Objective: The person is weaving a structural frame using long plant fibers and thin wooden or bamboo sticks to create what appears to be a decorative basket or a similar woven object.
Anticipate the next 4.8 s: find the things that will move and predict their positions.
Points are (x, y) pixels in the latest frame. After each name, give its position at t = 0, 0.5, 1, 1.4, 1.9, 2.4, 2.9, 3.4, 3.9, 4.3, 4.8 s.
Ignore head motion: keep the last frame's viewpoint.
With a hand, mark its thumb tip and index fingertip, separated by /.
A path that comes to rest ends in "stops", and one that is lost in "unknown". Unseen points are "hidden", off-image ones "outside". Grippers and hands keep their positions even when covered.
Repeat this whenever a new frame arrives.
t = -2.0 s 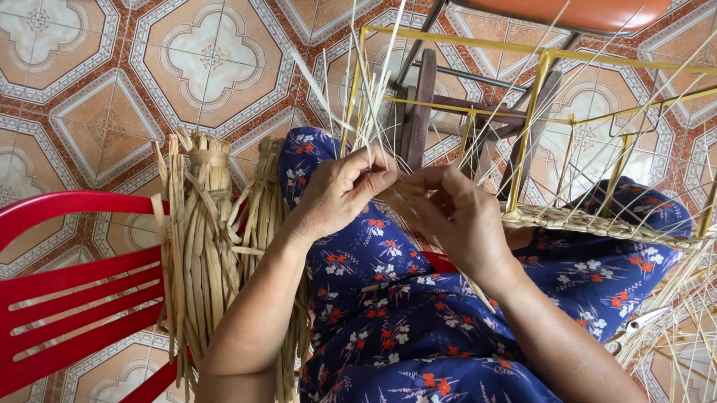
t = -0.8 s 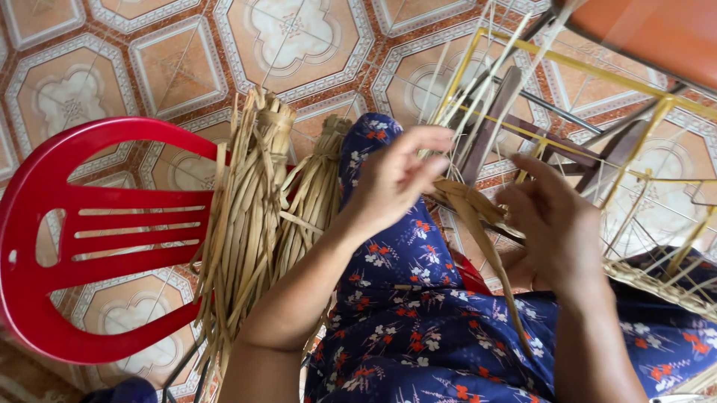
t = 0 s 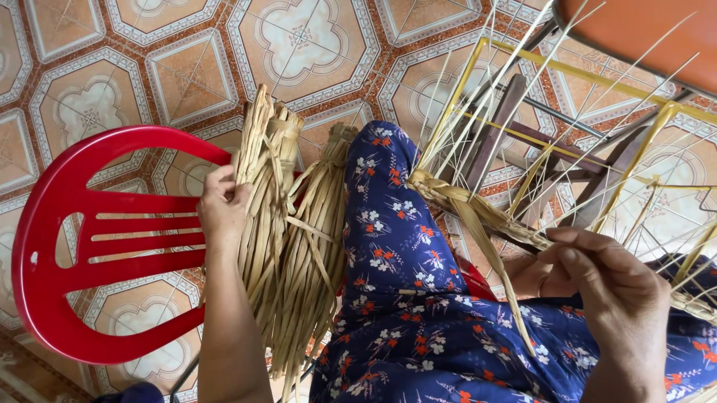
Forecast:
yellow wire basket frame with woven base and sticks: (616, 190) (616, 190) (668, 188) (658, 192) (662, 189) (661, 185) (664, 192) (660, 190) (665, 184) (667, 186) (659, 187)
short tapered dried fiber strand: (495, 263) (495, 263) (495, 263) (506, 279) (502, 282) (488, 247) (526, 206) (571, 191) (629, 172) (627, 167) (547, 222)
long dried fiber strand: (249, 151) (330, 153) (665, 369) outside (680, 315) (685, 328) (574, 283) (562, 306) (550, 328) (552, 333) (568, 350)
left hand: (247, 185)/(232, 170) (300, 190)/(307, 183) (490, 197)/(495, 180) (497, 197)/(495, 189) (479, 211)/(482, 210) (503, 181)/(500, 175) (525, 215)/(524, 206) (508, 199)/(505, 199) (503, 200)/(497, 195) (524, 182)/(524, 183) (544, 208)/(548, 204)
right hand: (571, 251)/(564, 233) (563, 248)/(553, 224) outside (588, 308)/(596, 293) (504, 206)/(514, 184) (515, 248)/(534, 245) (574, 211)/(579, 205) (537, 201)/(545, 203) (572, 186)/(568, 185) (589, 236)/(573, 237) (570, 233)/(586, 222)

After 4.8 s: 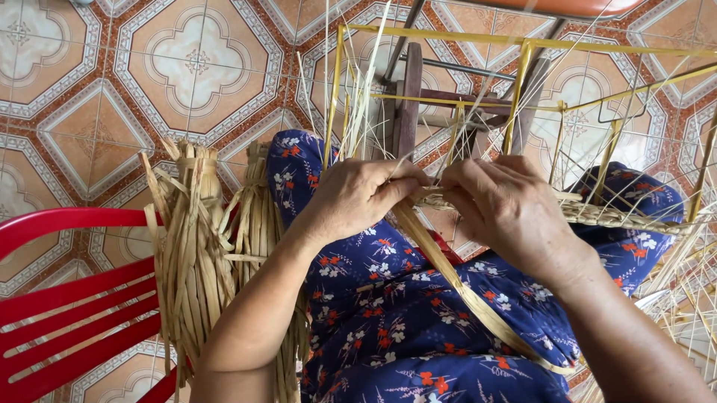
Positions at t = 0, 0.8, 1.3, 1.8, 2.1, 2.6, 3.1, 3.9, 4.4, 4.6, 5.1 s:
yellow wire basket frame with woven base and sticks: (510, 134) (510, 131) (512, 132) (512, 143) (505, 144) (496, 147) (493, 152) (489, 147) stops
short tapered dried fiber strand: (435, 195) (486, 195) (486, 195) (486, 195) (486, 195) (486, 195) (433, 234) (436, 160) (468, 207) (470, 219) (478, 234)
long dried fiber strand: (476, 305) (489, 318) (574, 218) (558, 245) (560, 199) (573, 253) (542, 244) (487, 267) (487, 267) (487, 267) (523, 249)
left hand: (418, 186)/(423, 181) (411, 186)/(408, 163) (416, 205)/(423, 197) (407, 204)/(410, 194) (411, 197)/(415, 195) (412, 190)/(419, 192) (408, 186)/(403, 176) (412, 184)/(413, 186) (434, 200)/(442, 196) (435, 195)/(440, 193) (434, 195)/(433, 188)
right hand: (448, 199)/(454, 186) (416, 238)/(429, 205) (435, 196)/(432, 180) (436, 178)/(439, 159) (501, 208)/(483, 211) (460, 225)/(468, 216) (453, 257)/(456, 245) (437, 207)/(443, 199) (473, 229)/(482, 207) (482, 232)/(499, 227) (485, 253)/(486, 244)

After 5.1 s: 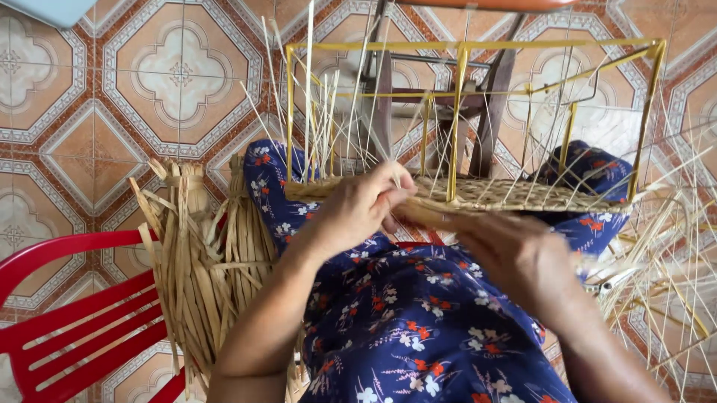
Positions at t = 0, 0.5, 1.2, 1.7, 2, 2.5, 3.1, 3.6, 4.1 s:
yellow wire basket frame with woven base and sticks: (455, 129) (455, 131) (456, 128) (453, 130) (448, 131) (439, 130) (443, 130) stops
short tapered dried fiber strand: (445, 220) (453, 239) (453, 239) (453, 239) (445, 235) (444, 165) (442, 174) (445, 169) (455, 205)
long dried fiber strand: (493, 229) (547, 184) (600, 203) (623, 247) (600, 220) stops
left hand: (404, 186)/(403, 178) (404, 198)/(400, 194) (430, 203)/(438, 184) (419, 183)/(421, 188) (422, 210)/(412, 184) (428, 203)/(423, 186) (433, 187)/(436, 185) (430, 186)/(432, 184) (418, 200)/(430, 181)
right hand: (458, 238)/(459, 228) (436, 189)/(436, 170) (473, 214)/(483, 192) (499, 234)/(485, 218) (464, 253)/(475, 234) (431, 167)/(444, 141) (460, 178)/(459, 139) (454, 180)/(453, 147) (477, 209)/(475, 202)

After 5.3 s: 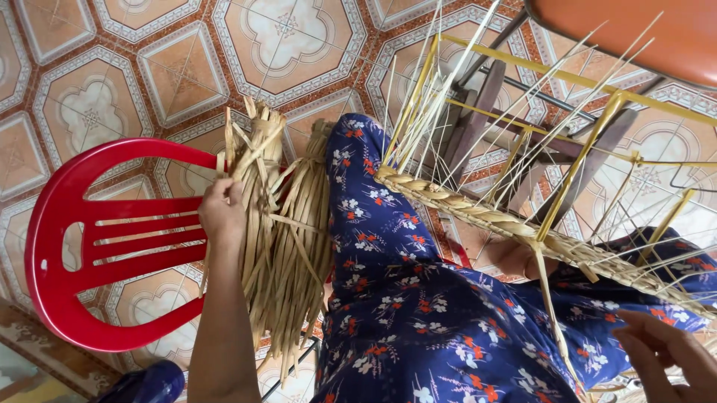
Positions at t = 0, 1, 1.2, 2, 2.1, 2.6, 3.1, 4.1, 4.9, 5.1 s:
short tapered dried fiber strand: (553, 313) (553, 313) (553, 313) (553, 313) (553, 313) (553, 313) (553, 313) (553, 313) (553, 313) (568, 325)
long dried fiber strand: (230, 151) hidden hidden (539, 357) (539, 360) (537, 355) (497, 312) (587, 312) outside outside
thin dried fiber strand: hidden hidden hidden (225, 154) (222, 153) (202, 145) (434, 191) (560, 263) hidden hidden
left hand: (241, 187)/(238, 190) (529, 265)/(535, 253) (385, 187)/(387, 178) (238, 166)/(225, 166) (248, 162)/(232, 167) (188, 121)/(195, 123) (428, 219)/(426, 218) (534, 275)/(536, 263) (512, 272)/(522, 263) (546, 268)/(566, 264)

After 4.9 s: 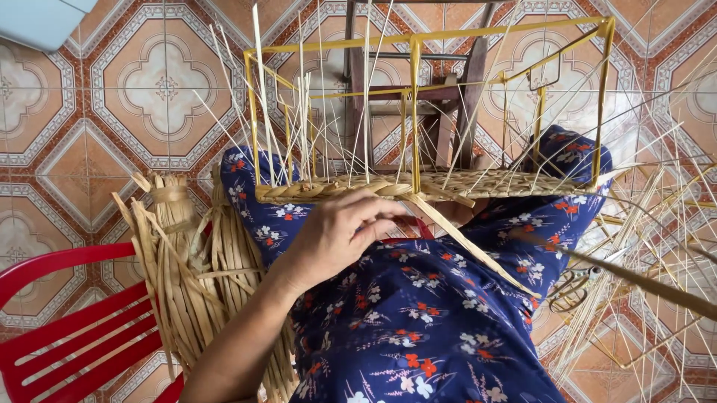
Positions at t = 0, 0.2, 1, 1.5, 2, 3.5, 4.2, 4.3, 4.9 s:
short tapered dried fiber strand: (473, 249) (477, 251) (455, 253) (454, 254) (454, 257) (464, 279) (439, 223) (480, 267) (480, 267)
long dried fiber strand: (627, 276) (598, 302) (572, 274) (533, 231) (531, 237) (523, 218) (553, 218) (531, 239) (546, 99)
thin dried fiber strand: hidden hidden hidden hidden hidden (510, 245) (523, 241) (525, 241) (540, 236)
left hand: (398, 234)/(404, 221) (422, 216)/(432, 205) (399, 174)/(402, 176) (403, 175)/(405, 168) (397, 170)/(402, 166) (401, 192)/(415, 179) (417, 185)/(422, 182) (415, 185)/(420, 182) (422, 179)/(426, 178)
right hand: (686, 265)/(683, 261) (647, 294)/(644, 290) (542, 291)/(538, 282) (422, 183)/(430, 178) (418, 176)/(422, 175) (437, 255)/(439, 252) (456, 200)/(457, 183) (440, 205)/(444, 187) (450, 204)/(440, 208)

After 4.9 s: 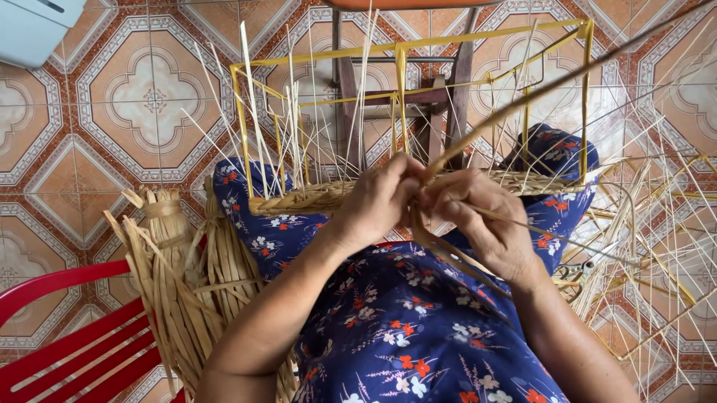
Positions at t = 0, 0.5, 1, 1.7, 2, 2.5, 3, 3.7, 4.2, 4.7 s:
long dried fiber strand: (538, 95) (501, 189) (622, 212) (638, 193) (638, 193) hidden hidden hidden hidden hidden
thin dried fiber strand: (538, 232) (509, 269) (509, 269) (621, 254) (553, 235) (521, 238) (526, 227) (501, 196) hidden hidden
left hand: (418, 179)/(422, 177) (436, 187)/(439, 184) (428, 178)/(429, 185) (451, 198)/(443, 197) (439, 192)/(435, 187) (440, 198)/(439, 190) (454, 194)/(447, 194) (437, 190)/(428, 165) (448, 182)/(443, 178) (451, 199)/(448, 191)
right hand: (447, 203)/(437, 207) (476, 203)/(482, 175) (502, 214)/(500, 209) (460, 202)/(461, 182) (474, 217)/(473, 204) (478, 177)/(483, 174) (500, 232)/(490, 223) (498, 207)/(496, 194) (497, 229)/(494, 213) (478, 205)/(473, 183)

